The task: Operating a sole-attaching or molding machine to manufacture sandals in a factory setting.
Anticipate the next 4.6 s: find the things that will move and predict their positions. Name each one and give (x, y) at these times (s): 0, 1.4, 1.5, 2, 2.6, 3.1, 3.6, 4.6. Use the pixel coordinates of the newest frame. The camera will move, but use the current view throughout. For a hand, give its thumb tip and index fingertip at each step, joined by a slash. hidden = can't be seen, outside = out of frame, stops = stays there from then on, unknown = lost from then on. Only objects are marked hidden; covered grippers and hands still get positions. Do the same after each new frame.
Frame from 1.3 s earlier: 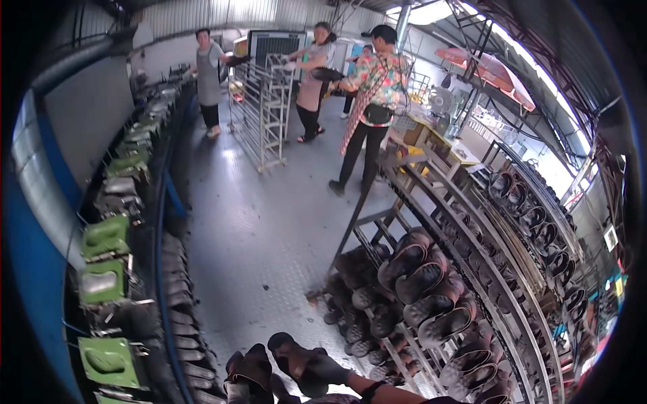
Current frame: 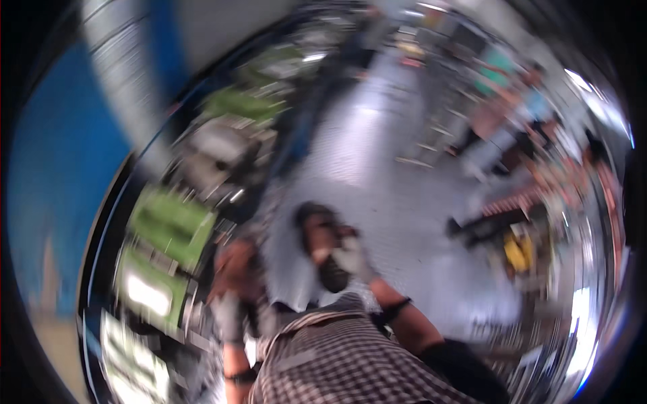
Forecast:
brown sandal upper with pale blue insole: (224, 275) (270, 120) (289, 117) (357, 121) (400, 131) (431, 127) (437, 131) (442, 132)
brown sandal upper with pale blue insole: (246, 273) (279, 125) (299, 124) (370, 129) (411, 139) (444, 137) (451, 141) (456, 142)
brown sandal upper with blue insole: (321, 242) (369, 124) (391, 143) (441, 185) (463, 205) (471, 213) (474, 213) (480, 207)
brown sandal upper with blue insole: (334, 238) (387, 121) (409, 139) (455, 186) (474, 206) (480, 214) (483, 213) (488, 206)
left hand: (233, 289)/(233, 286) (289, 108)/(288, 109) (307, 109)/(306, 111) (379, 133)/(376, 133) (402, 136)/(398, 135) (433, 133)/(432, 132) (441, 138)/(437, 135) (445, 138)/(442, 135)
right hand: (332, 251)/(337, 244) (382, 130)/(383, 130) (401, 147)/(402, 149) (448, 192)/(448, 195) (468, 209)/(467, 215) (474, 217)/(474, 220) (477, 217)/(476, 218) (481, 211)/(481, 210)

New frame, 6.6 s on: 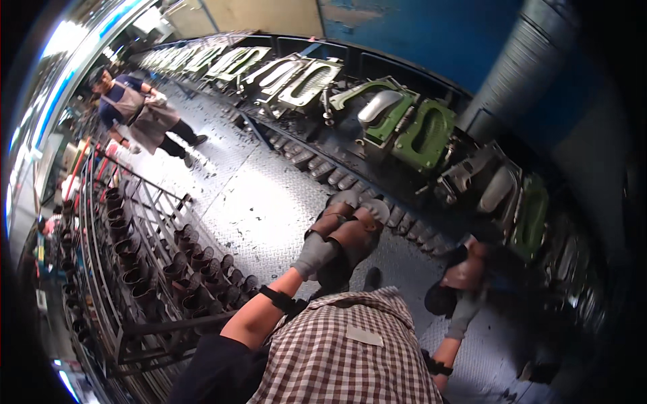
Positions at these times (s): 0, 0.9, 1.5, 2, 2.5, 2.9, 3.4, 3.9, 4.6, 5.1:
brown sandal upper with pale blue insole: (330, 220) (234, 140) (260, 86) (273, 66) (252, 67) (252, 67) (253, 67) (300, 79) (275, 82) (274, 82)
brown sandal upper with pale blue insole: (357, 234) (255, 139) (383, 99) stops
brown sandal upper with blue insole: (460, 275) (418, 132) hidden hidden hidden hidden hidden hidden hidden hidden
brown sandal upper with blue insole: (477, 265) (420, 116) (421, 123) stops
left hand: (339, 237)/(339, 222) (243, 149)/(242, 141) (268, 93)/(267, 85) (275, 69)/(278, 68) (250, 69)/(256, 70) (247, 70)/(253, 71) (252, 67)/(257, 69) (273, 72)/(278, 75) (265, 80)/(272, 92) (278, 73)/(287, 72)
right hand: (476, 286)/(479, 276) (413, 143)/(425, 138) (377, 113)/(396, 118) (268, 85)/(285, 80) (308, 85)/(323, 85) (302, 86)/(321, 88) (292, 86)/(311, 91) (290, 87)/(299, 89) (256, 94)/(263, 87) (272, 84)/(281, 85)

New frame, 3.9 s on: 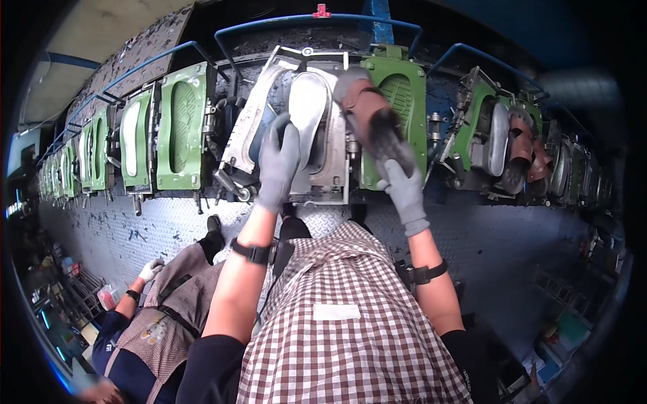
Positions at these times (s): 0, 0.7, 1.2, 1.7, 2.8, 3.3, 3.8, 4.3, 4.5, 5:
brown sandal upper with pale blue insole: (372, 119) (299, 134) (294, 134) (301, 122) (331, 113) stops
brown sandal upper with pale blue insole: (519, 149) (519, 149) (519, 149) (519, 149) (496, 124) (484, 147) (497, 133) stops
brown sandal upper with blue insole: hidden hidden hidden hidden hidden hidden hidden (528, 151) (537, 160) (567, 176)
brown sandal upper with blue insole: (539, 164) (539, 164) (539, 164) (539, 164) (539, 164) (539, 164) (539, 164) (521, 148) (544, 154) (572, 175)
left hand: (299, 128)/(299, 120) (266, 137)/(279, 139) (298, 117)/(289, 93) (304, 136)/(285, 125) (482, 168)/(469, 153) (486, 137)/(475, 134) (493, 123)/(476, 112) (521, 169)/(522, 140) (531, 162)/(531, 136) (560, 169)/(553, 154)
right hand: (388, 161)/(389, 145) (300, 190)/(292, 164) (302, 145)/(316, 134) (392, 137)/(400, 122) (483, 152)/(479, 143) (485, 157)/(486, 143) (499, 139)/(502, 124) (530, 165)/(534, 159) (558, 171)/(558, 169) (564, 193)/(562, 188)

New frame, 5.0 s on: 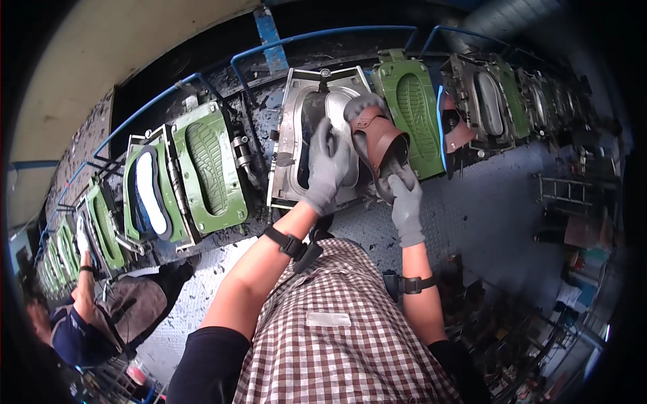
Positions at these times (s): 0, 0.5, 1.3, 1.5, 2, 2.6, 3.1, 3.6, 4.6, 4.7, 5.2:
brown sandal upper with blue insole: (378, 143) (337, 103) (348, 140) (351, 130) stops
brown sandal upper with blue insole: (457, 126) (457, 126) (457, 126) (457, 126) (444, 118) (522, 99) (491, 87) (480, 113) (483, 99) (494, 97) (485, 97)
left hand: (347, 141)/(327, 122) (320, 143)/(332, 139) (345, 116)/(321, 103) (346, 111)/(317, 101) (438, 120)/(423, 92) (479, 94)/(471, 92) (475, 114)/(476, 112) (473, 104)/(457, 108) (466, 76)/(462, 71) (475, 79)/(472, 73) (479, 85)/(457, 84)
right hand: (390, 174)/(396, 163) (351, 150)/(347, 132) (365, 146)/(367, 122) (370, 135)/(369, 110) (456, 148)/(462, 133) (528, 111)/(525, 103) (489, 123)/(485, 117) (484, 118)/(480, 110) (516, 128)/(512, 117) (519, 133)/(515, 124) (515, 123)/(511, 111)

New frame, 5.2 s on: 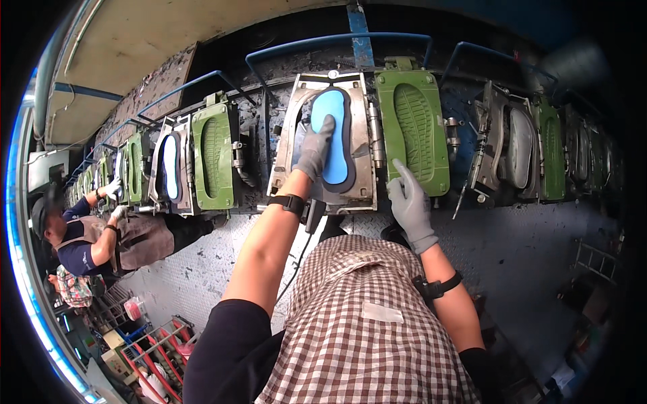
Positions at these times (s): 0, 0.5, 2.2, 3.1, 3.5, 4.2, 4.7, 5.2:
brown sandal upper with blue insole: (332, 136) (329, 137) hidden hidden hidden hidden (387, 134) (387, 134)
brown sandal upper with blue insole: hidden hidden hidden hidden (487, 319) (588, 208) (585, 152) (574, 155)
brown sandal upper with blue insole: hidden hidden hidden hidden (489, 329) (583, 211) (595, 152) (596, 154)
brown strapped sandal upper: hidden hidden hidden hidden (449, 329) (553, 251) (602, 162) (602, 162)
brown strapped sandal upper: hidden hidden hidden hidden (452, 340) (563, 257) (609, 170) (609, 170)
left hand: (332, 119)/(324, 119) (349, 147)/(341, 143) (479, 308)/(481, 305) (480, 336)/(487, 330) (469, 344)/(470, 341) (581, 223)/(580, 208) (593, 175)/(584, 161) (528, 155)/(507, 144)
right hand: (393, 181)/(396, 161) (365, 182)/(371, 164) (446, 342)/(438, 342) (451, 329)/(439, 331) (436, 342)/(434, 339) (548, 263)/(552, 257) (592, 194)/(589, 181) (576, 186)/(574, 167)

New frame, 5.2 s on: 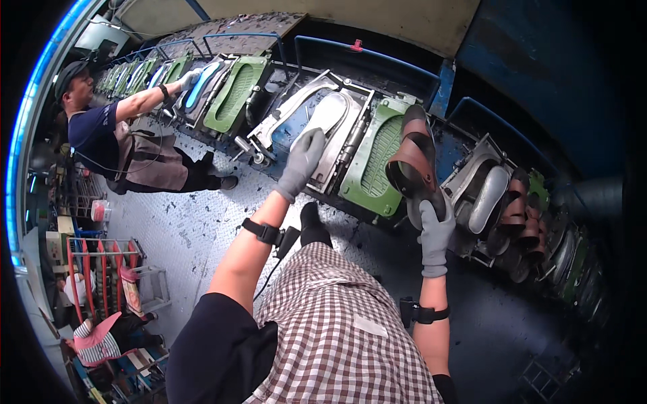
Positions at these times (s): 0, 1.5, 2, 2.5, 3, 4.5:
brown sandal upper with blue insole: (417, 164) (330, 137) (321, 127) (310, 124) stops
brown sandal upper with blue insole: (508, 210) (508, 210) (508, 210) (511, 211) (499, 177) (508, 203)
brown strapped sandal upper: (526, 230) (526, 230) (526, 230) (526, 230) (526, 230) (539, 244)
brown strapped sandal upper: (538, 242) (538, 242) (538, 242) (538, 242) (538, 242) (551, 259)
left hand: (324, 136)/(324, 133) (334, 114)/(337, 106) (320, 143)/(313, 119) (491, 194)/(478, 188) (460, 228)/(455, 212) (532, 236)/(536, 215)
right hand: (424, 205)/(433, 189) (333, 143)/(354, 132) (474, 214)/(484, 219) (512, 236)/(515, 228) (481, 205)/(481, 195) (556, 278)/(562, 268)

